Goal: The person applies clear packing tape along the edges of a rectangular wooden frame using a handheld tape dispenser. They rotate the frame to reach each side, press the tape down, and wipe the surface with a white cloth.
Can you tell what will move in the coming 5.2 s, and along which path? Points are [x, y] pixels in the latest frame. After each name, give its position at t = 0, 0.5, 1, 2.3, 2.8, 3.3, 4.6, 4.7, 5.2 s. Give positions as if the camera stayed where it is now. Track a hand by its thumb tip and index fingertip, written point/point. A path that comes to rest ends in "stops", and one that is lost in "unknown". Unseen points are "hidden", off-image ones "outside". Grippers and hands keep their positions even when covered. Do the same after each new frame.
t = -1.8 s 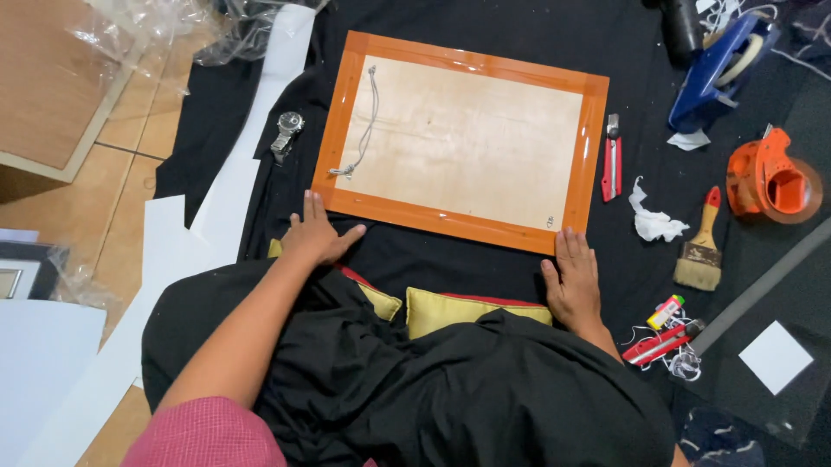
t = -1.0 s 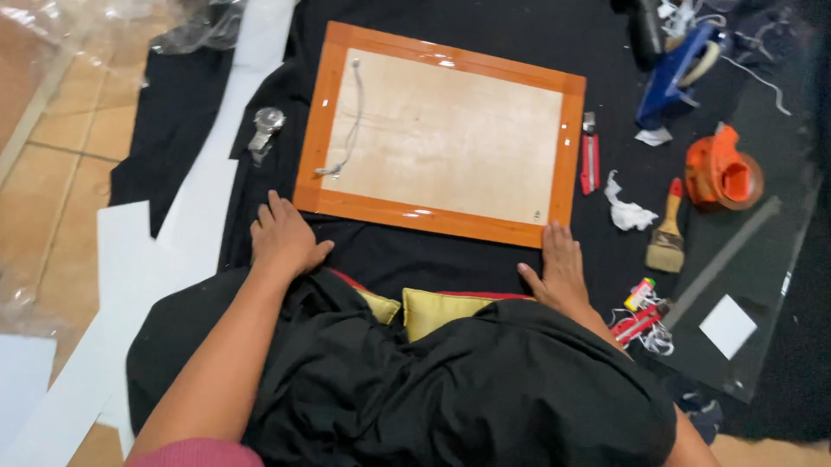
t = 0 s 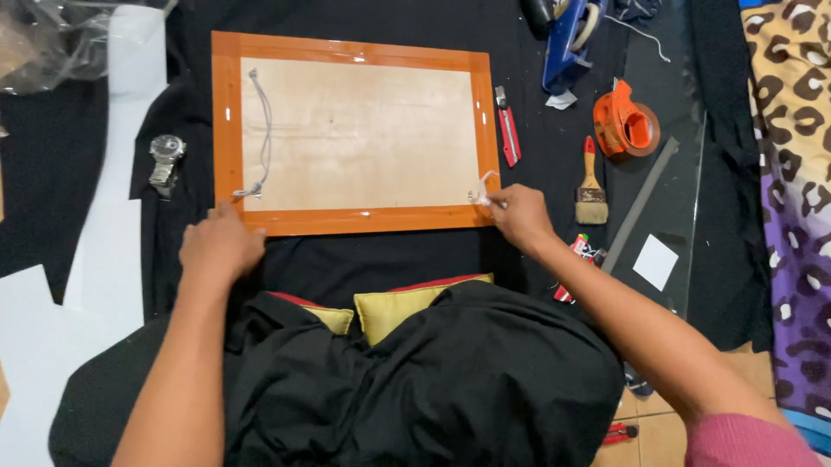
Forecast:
crumpled white cloth: [483, 195] [362, 224] [331, 223] [367, 210] [487, 173] [475, 94] [439, 47] [423, 38] [280, 34]
left hand: [265, 234]/[222, 206] [262, 241]/[246, 215] [168, 199]/[161, 174] [315, 264]/[311, 214] [321, 261]/[309, 216] [321, 257]/[308, 218] [323, 254]/[308, 218] [324, 253]/[307, 217] [334, 256]/[318, 221]
right hand: [490, 203]/[490, 198] [339, 271]/[357, 229] [313, 245]/[318, 229] [344, 260]/[367, 218] [456, 200]/[481, 179] [450, 117]/[469, 103] [409, 68]/[440, 59] [397, 66]/[426, 56] [245, 60]/[278, 50]

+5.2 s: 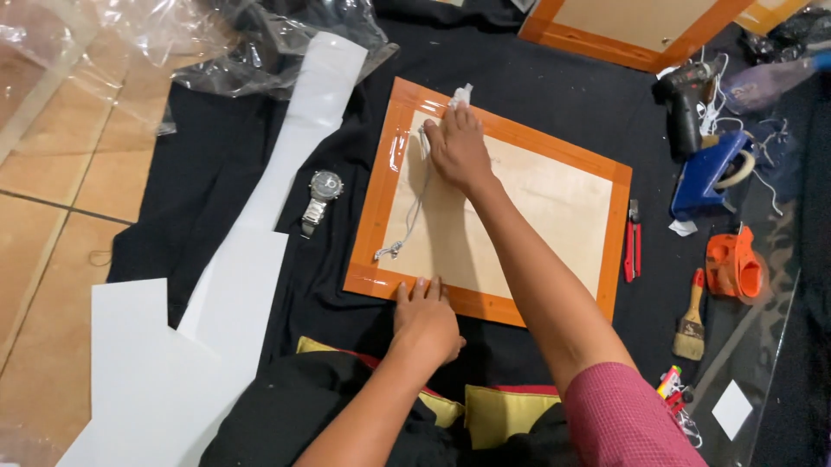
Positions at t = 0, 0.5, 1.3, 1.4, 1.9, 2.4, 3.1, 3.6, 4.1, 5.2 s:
crumpled white cloth: [461, 99] [410, 78] [388, 78] [386, 82] [405, 80] [366, 242] [426, 289] [594, 322] [631, 226] [598, 325]
left hand: [461, 341]/[441, 292] [469, 340]/[451, 290] [461, 320]/[443, 305] [459, 317]/[441, 303] [453, 306]/[435, 293] [382, 276]/[375, 290] [391, 284]/[381, 253] [385, 287]/[375, 252] [387, 287]/[373, 259] [395, 290]/[376, 266]
right hand: [427, 119]/[448, 110] [389, 122]/[403, 97] [373, 124]/[387, 97] [367, 136]/[385, 105] [367, 133]/[397, 99] [363, 313]/[359, 272] [407, 338]/[422, 297] [565, 343]/[583, 320] [600, 248]/[616, 231] [571, 351]/[580, 322]

